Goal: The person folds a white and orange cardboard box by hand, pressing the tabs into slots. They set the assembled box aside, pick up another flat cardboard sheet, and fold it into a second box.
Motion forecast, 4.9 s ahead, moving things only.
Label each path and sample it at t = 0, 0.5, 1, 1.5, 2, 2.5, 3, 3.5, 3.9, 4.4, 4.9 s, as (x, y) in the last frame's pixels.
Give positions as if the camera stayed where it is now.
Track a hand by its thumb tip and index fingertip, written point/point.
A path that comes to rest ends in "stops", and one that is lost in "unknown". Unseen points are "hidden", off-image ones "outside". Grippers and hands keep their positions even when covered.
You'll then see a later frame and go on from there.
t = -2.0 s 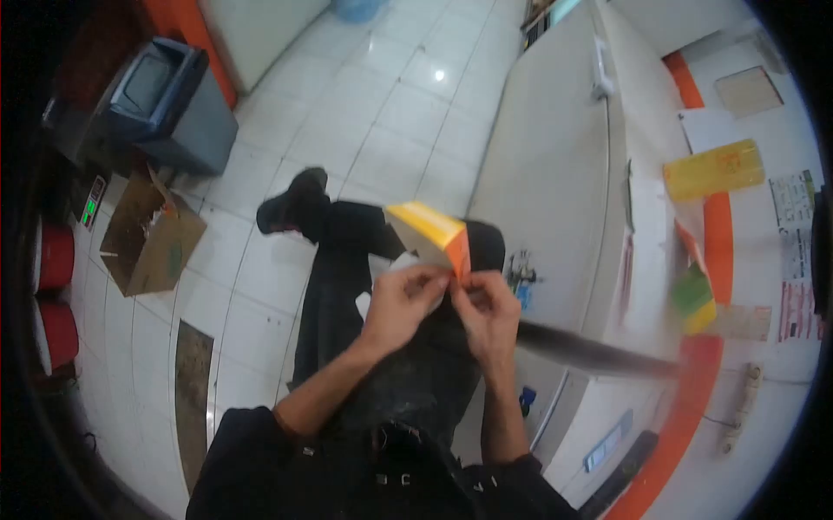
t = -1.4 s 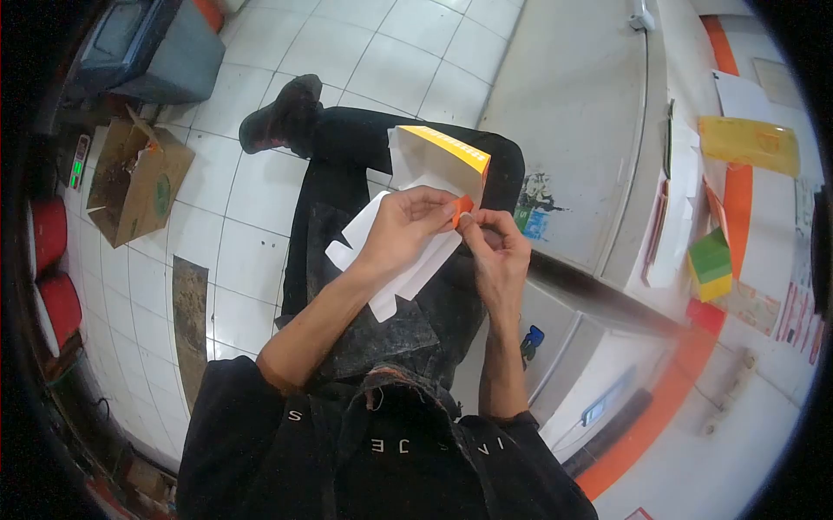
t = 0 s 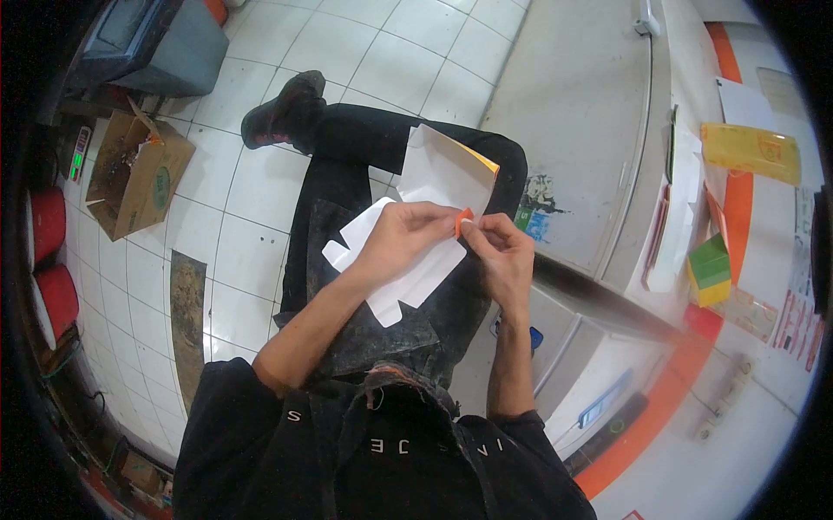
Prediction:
left hand: (452, 227)/(459, 219) (449, 240)/(457, 227) (451, 236)/(456, 225) (442, 244)/(448, 232) (444, 239)/(450, 227) (440, 243)/(445, 232) (441, 240)/(449, 229) (439, 248)/(447, 233) (442, 241)/(447, 231) (443, 238)/(440, 225) (442, 249)/(434, 229)
right hand: (466, 226)/(468, 226) (463, 239)/(463, 238) (461, 236)/(461, 237) (457, 245)/(461, 245) (453, 242)/(456, 244) (450, 244)/(456, 245) (451, 241)/(454, 242) (449, 246)/(455, 248) (447, 244)/(452, 245) (462, 232)/(461, 229) (450, 251)/(460, 237)

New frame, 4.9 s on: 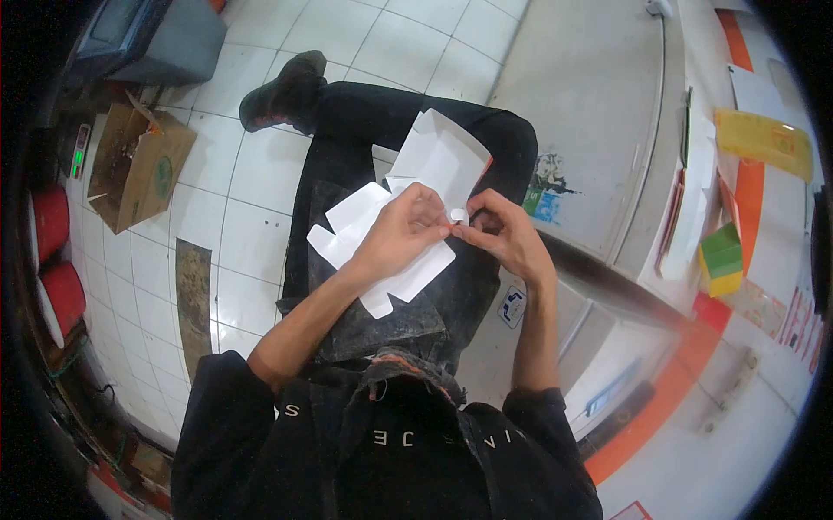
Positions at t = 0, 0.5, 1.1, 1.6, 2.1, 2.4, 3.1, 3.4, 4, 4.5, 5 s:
left hand: (448, 229)/(440, 209) (438, 229)/(424, 214) (441, 235)/(423, 223) (437, 232)/(425, 221) (435, 212)/(436, 197) (440, 219)/(445, 203) (428, 214)/(433, 207) (426, 217)/(433, 209) (427, 222)/(434, 209) (432, 220)/(437, 207) (435, 221)/(440, 206)
right hand: (457, 232)/(467, 217) (448, 235)/(459, 220) (446, 241)/(456, 225) (448, 231)/(447, 228) (455, 217)/(452, 219) (452, 223)/(454, 212) (455, 218)/(458, 219) (445, 226)/(452, 226) (441, 228)/(448, 228) (443, 222)/(447, 223) (446, 217)/(445, 220)

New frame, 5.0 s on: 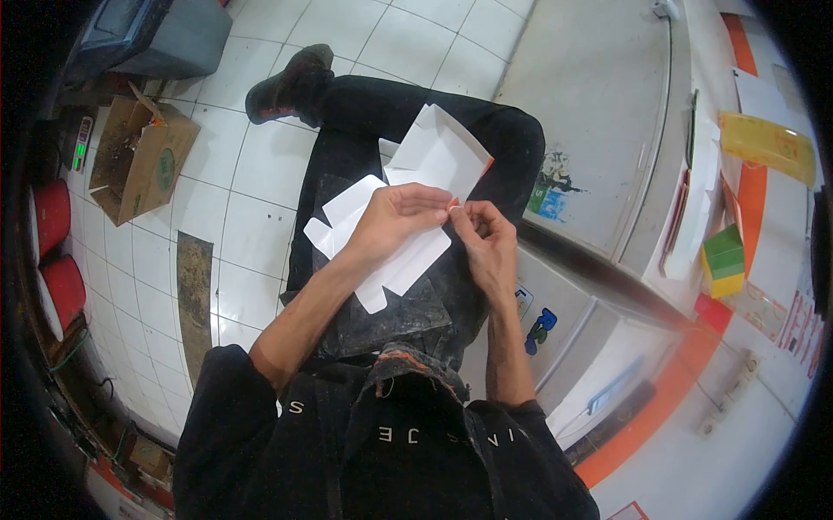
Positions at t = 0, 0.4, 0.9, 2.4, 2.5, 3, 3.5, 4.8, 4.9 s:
left hand: (443, 215)/(449, 200) (445, 213)/(450, 200) (442, 214)/(445, 200) (439, 219)/(439, 209) (439, 218)/(439, 208) (441, 225)/(441, 212) (442, 234)/(443, 215) (451, 228)/(451, 213) (449, 225)/(446, 208)
right hand: (454, 211)/(453, 214) (456, 211)/(455, 215) (447, 221)/(456, 219) (448, 219)/(452, 217) (448, 218)/(451, 217) (449, 227)/(456, 229) (454, 227)/(458, 232) (465, 221)/(470, 225) (476, 216)/(481, 221)

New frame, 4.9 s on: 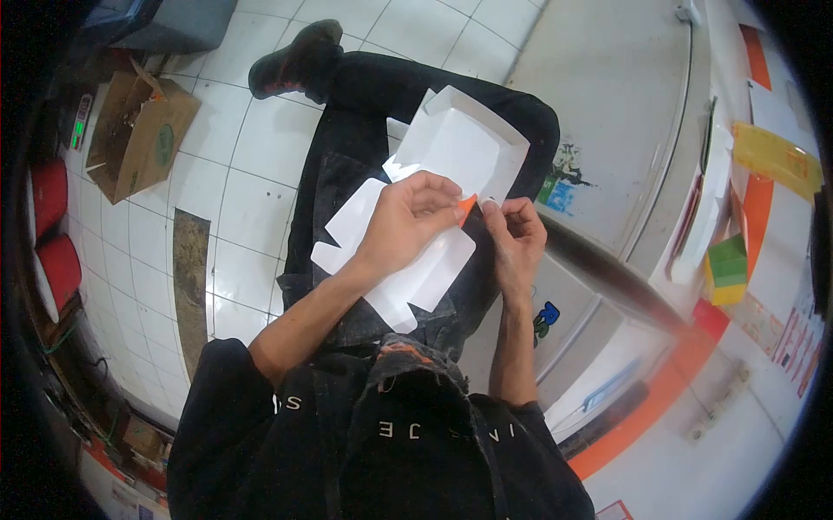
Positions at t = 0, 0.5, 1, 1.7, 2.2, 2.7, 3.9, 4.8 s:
left hand: (459, 212)/(456, 195) (451, 228)/(449, 194) (402, 227)/(387, 207) (399, 209)/(392, 188) (407, 200)/(408, 190) (408, 202)/(409, 195) (409, 207)/(411, 200) (404, 203)/(411, 193)
right hand: (486, 205)/(491, 210) (463, 233)/(469, 213) (415, 229)/(416, 217) (436, 199)/(437, 195) (420, 203)/(427, 198) (423, 204)/(430, 199) (422, 213)/(427, 208) (420, 230)/(413, 212)

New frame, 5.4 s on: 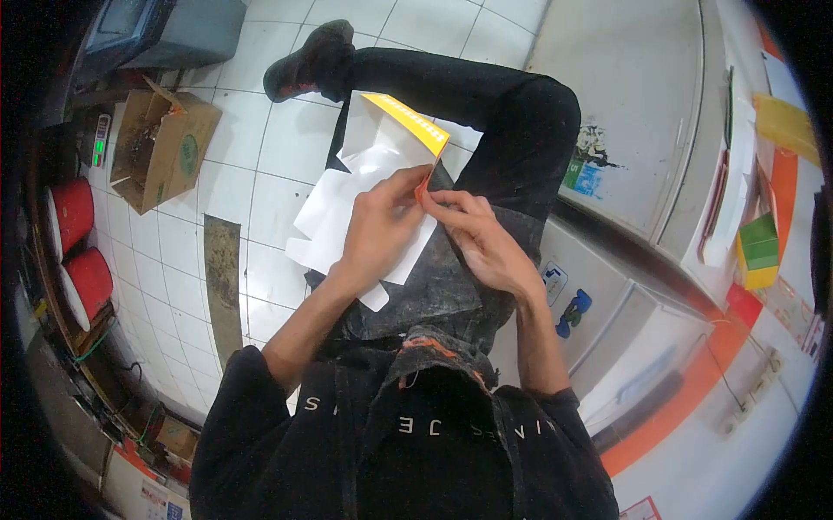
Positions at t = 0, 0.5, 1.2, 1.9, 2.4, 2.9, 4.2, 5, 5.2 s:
left hand: (424, 200)/(427, 168) (404, 203)/(420, 192) (438, 192)/(443, 190) (439, 188)/(450, 178) (483, 178)/(480, 172) (468, 152)/(467, 164) (460, 202)/(453, 172) (466, 146)/(469, 125) (471, 172)/(472, 151)
right hand: (451, 233)/(423, 204) (560, 163)/(546, 145) (557, 195)/(534, 193) (548, 188)/(537, 178) (510, 216)/(529, 154) (513, 196)/(508, 187) (497, 195)/(499, 191) (452, 210)/(497, 150) (474, 199)/(500, 158)

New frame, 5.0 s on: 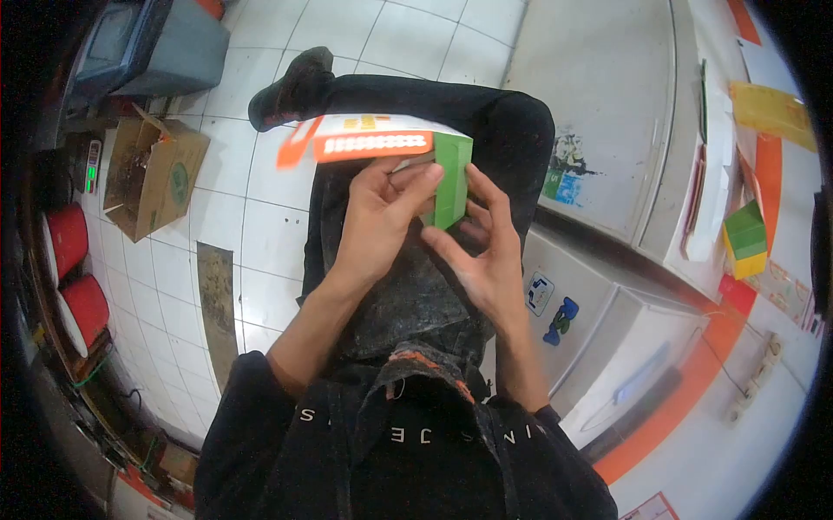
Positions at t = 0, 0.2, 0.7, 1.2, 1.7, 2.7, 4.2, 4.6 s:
left hand: (438, 171)/(442, 149) (446, 194)/(447, 173) (450, 229)/(449, 217) (447, 244)/(451, 234) (450, 238)/(448, 228) (439, 237)/(444, 222) (530, 258)/(567, 210) (431, 194)/(444, 149)
right hand: (430, 231)/(470, 170) (451, 219)/(474, 178) (469, 206)/(466, 207) (468, 219)/(465, 225) (474, 219)/(467, 228) (458, 227)/(451, 237) (717, 262)/(761, 300) (758, 256)/(773, 293)

